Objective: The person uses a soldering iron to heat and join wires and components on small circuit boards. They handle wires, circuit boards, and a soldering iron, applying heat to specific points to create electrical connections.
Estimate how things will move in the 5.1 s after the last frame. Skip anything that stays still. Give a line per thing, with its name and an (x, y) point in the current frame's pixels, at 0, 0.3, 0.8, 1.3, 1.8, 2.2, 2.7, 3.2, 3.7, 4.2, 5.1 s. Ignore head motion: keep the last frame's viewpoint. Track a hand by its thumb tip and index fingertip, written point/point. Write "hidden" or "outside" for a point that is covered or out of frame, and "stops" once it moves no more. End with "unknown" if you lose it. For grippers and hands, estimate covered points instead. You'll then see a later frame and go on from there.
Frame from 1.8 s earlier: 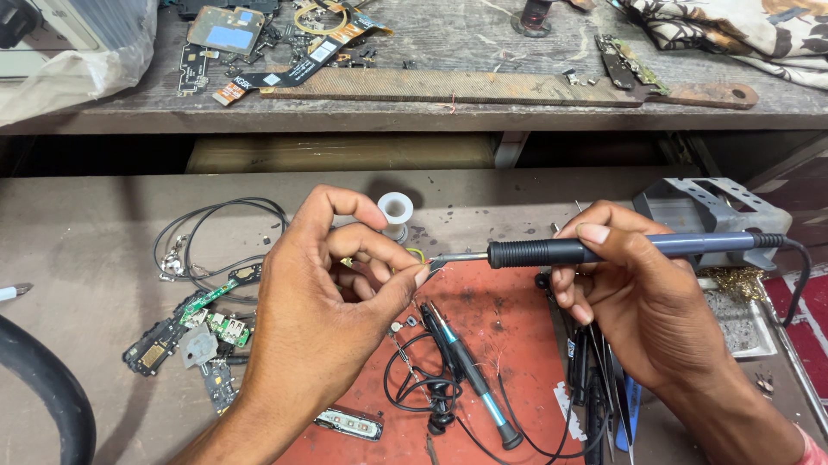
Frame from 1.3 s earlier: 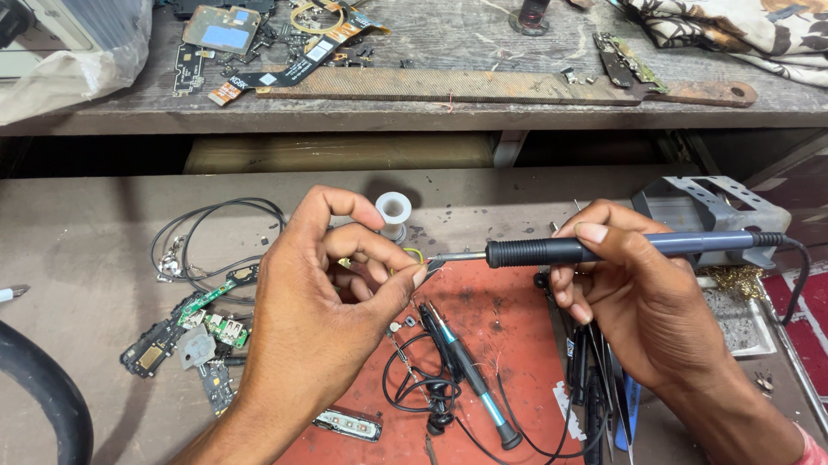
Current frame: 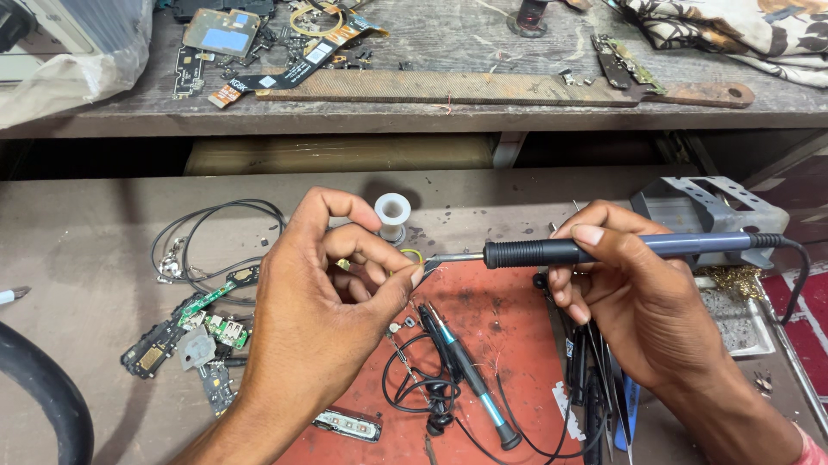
blue and black soldering iron: (605, 248) (608, 247) (612, 244) (608, 249) (608, 249) (611, 245) (599, 244) (561, 264) (556, 270) (560, 267) (577, 259)
narrow black plastic casing: (424, 271) (421, 267) (426, 276) (435, 291) (435, 287) (434, 283) (447, 287) (469, 300) (477, 312) (472, 312) (475, 299)
left hand: (413, 270)/(376, 227) (408, 266)/(369, 223) (415, 270)/(377, 229) (426, 286)/(401, 245) (423, 280)/(401, 243) (412, 273)/(389, 232) (427, 284)/(399, 242) (445, 299)/(414, 258) (460, 316)/(429, 275) (453, 305)/(430, 264) (447, 328)/(448, 294)
right hand: (591, 228)/(570, 248) (596, 226)/(576, 244) (603, 222)/(580, 241) (598, 229)/(573, 243) (600, 230)/(574, 242) (604, 224)/(572, 230) (567, 241)/(536, 218) (499, 317)/(496, 233) (500, 310)/(491, 244) (501, 311)/(499, 242) (513, 298)/(517, 231)

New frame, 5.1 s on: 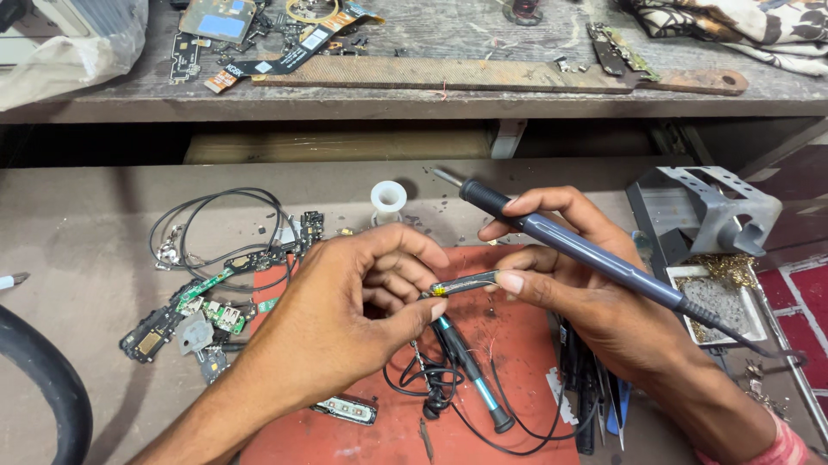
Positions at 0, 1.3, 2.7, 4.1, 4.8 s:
blue and black soldering iron: (569, 242) (596, 243) (634, 239) (669, 274) (687, 301)
narrow black plastic casing: (470, 282) (413, 291) hidden hidden hidden
left hand: (441, 310)/(443, 276) (396, 258)/(400, 263) (398, 256)/(399, 276) (429, 311)/(431, 296) (409, 313)/(395, 315)
right hand: (507, 280)/(511, 215) (551, 252)/(535, 205) (595, 218)/(577, 208) (612, 229)/(591, 242) (612, 251)/(619, 260)

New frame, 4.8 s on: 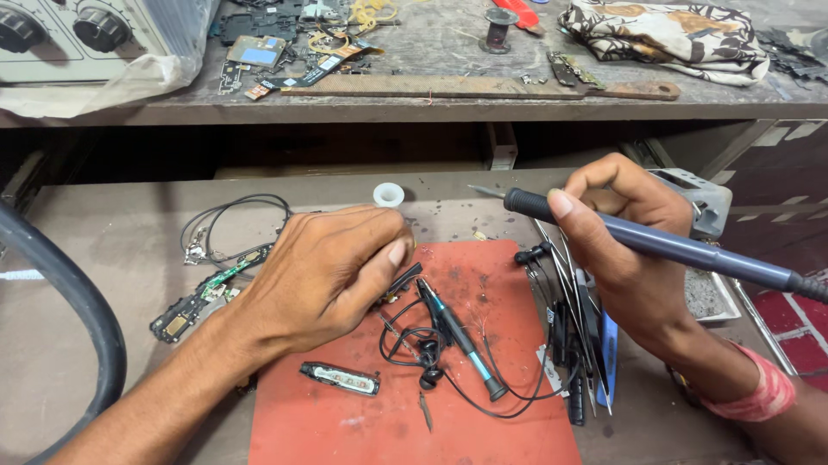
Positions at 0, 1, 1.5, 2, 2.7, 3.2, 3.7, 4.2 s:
blue and black soldering iron: (621, 232) (701, 244) (705, 247) (711, 258) (724, 259) (718, 261) (664, 280) (635, 278)
flux syringe with blue label: hidden (598, 274) (598, 274) (616, 295) (624, 307) (585, 280) (561, 278) (561, 264)
blue plastic spudger tool: (608, 349) (608, 349) (608, 349) (608, 349) (619, 332) (603, 336) (595, 354) (588, 335)
long metal tweezers: (577, 310) (577, 310) (577, 310) (577, 310) (577, 310) (578, 341) stops
left hand: (398, 248)/(386, 252) (393, 254)/(409, 237) (457, 272)/(473, 248) (554, 294)/(592, 297) (585, 290)/(612, 283) (575, 289)/(581, 283) (520, 295)/(552, 283) (523, 301)/(552, 290)
right hand: (559, 199)/(567, 208) (771, 259)/(710, 252) (787, 274)/(711, 257) (792, 281)/(711, 257) (810, 288)/(721, 269) (801, 289)/(713, 265) (720, 307)/(653, 268) (683, 300)/(626, 260)

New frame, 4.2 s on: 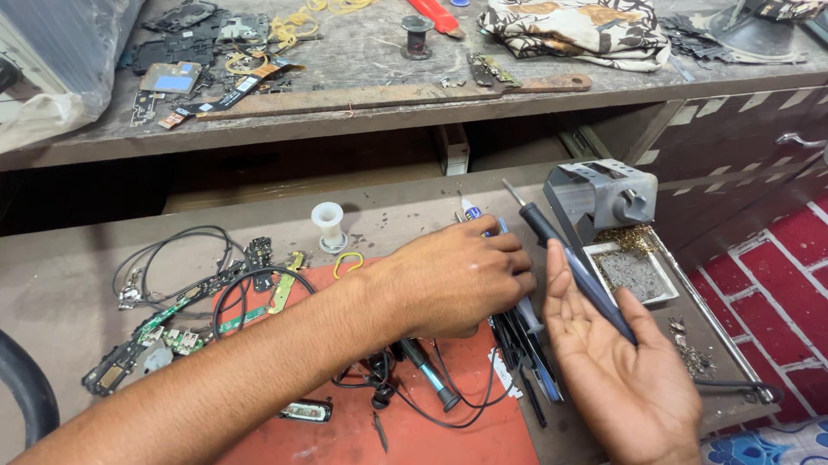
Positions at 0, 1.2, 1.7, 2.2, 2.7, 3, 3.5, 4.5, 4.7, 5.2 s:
blue and black soldering iron: (576, 270) (520, 259) stops
flux syringe with blue label: (505, 265) (489, 261) (458, 231) stops
blue plastic spudger tool: (528, 333) (526, 321) (524, 368) stops
left hand: (475, 305)/(502, 291) (478, 299)/(514, 277) (462, 260)/(480, 242) (405, 275)/(404, 263) (401, 262)/(379, 249) (504, 287)/(488, 226) (649, 372)/(708, 305) (364, 303)/(373, 272) (351, 322)/(369, 298) (353, 337)/(369, 321)
right hand: (623, 287)/(569, 253) (673, 310)/(617, 262) (670, 291)/(631, 258) (579, 273)/(557, 256) (488, 272)/(471, 252) (418, 285)/(402, 263) (297, 321)/(318, 294) (569, 216)/(537, 252) (441, 300)/(443, 294) (402, 338)/(385, 316)

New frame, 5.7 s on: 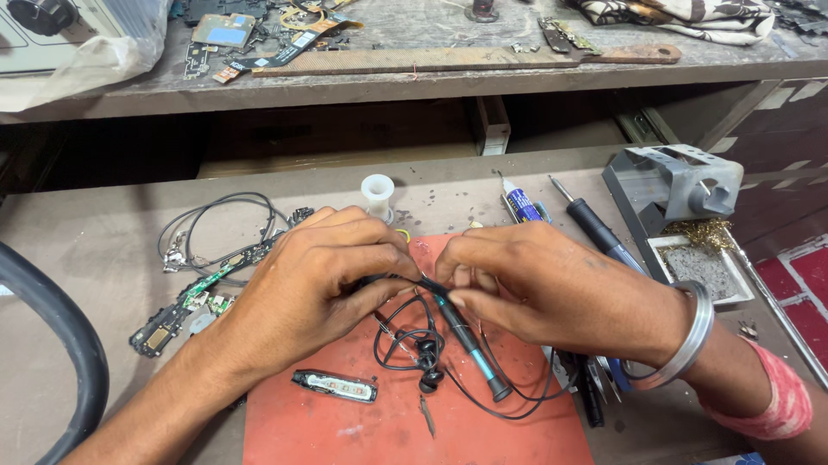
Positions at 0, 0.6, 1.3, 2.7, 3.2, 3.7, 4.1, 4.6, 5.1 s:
narrow black plastic casing: (431, 287) (451, 268) (454, 286) (462, 310) stops
left hand: (401, 296)/(408, 273) (406, 266)/(413, 247) (316, 160)/(325, 204) (368, 274)/(401, 245) (419, 315)/(457, 299) (394, 317)/(438, 300) (392, 312)/(430, 299) (349, 289)/(397, 286) (338, 326)/(381, 326)
right hand: (459, 307)/(449, 283) (461, 289)/(455, 265) (474, 307)/(485, 290) (549, 284)/(528, 265) (564, 370)/(553, 345) (577, 383)/(566, 341) (573, 384)/(558, 339) (562, 390)/(565, 365) (533, 345)/(519, 328)

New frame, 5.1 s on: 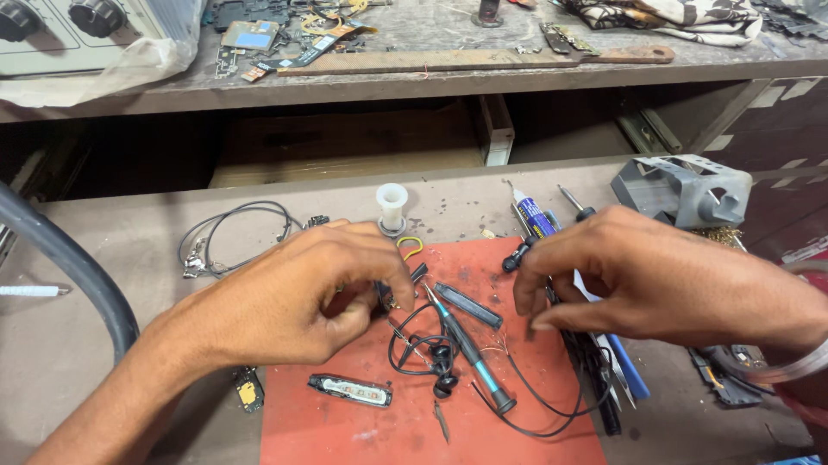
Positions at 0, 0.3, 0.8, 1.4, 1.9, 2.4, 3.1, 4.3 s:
black earphone wire with small circuit board: (428, 351) (430, 351) (426, 335) (411, 320) (415, 325) (417, 325) (413, 316) (422, 304)
silver razor blade: hidden hidden (478, 236) (495, 300) hidden hidden (493, 273) (482, 286)
left hand: (354, 311)/(394, 310) (378, 339)/(402, 322) (388, 314)/(417, 299) (384, 280)/(390, 280) (400, 301)/(421, 284) (423, 288)/(427, 272) (413, 295)/(443, 253) (412, 257)/(429, 234)
right hand: (538, 328)/(525, 313) (503, 276)/(495, 258) (475, 221)/(460, 206) (450, 277)/(428, 272) (449, 272)/(441, 269) (452, 270)/(444, 265) (454, 256)/(451, 250) (449, 262)/(434, 266)

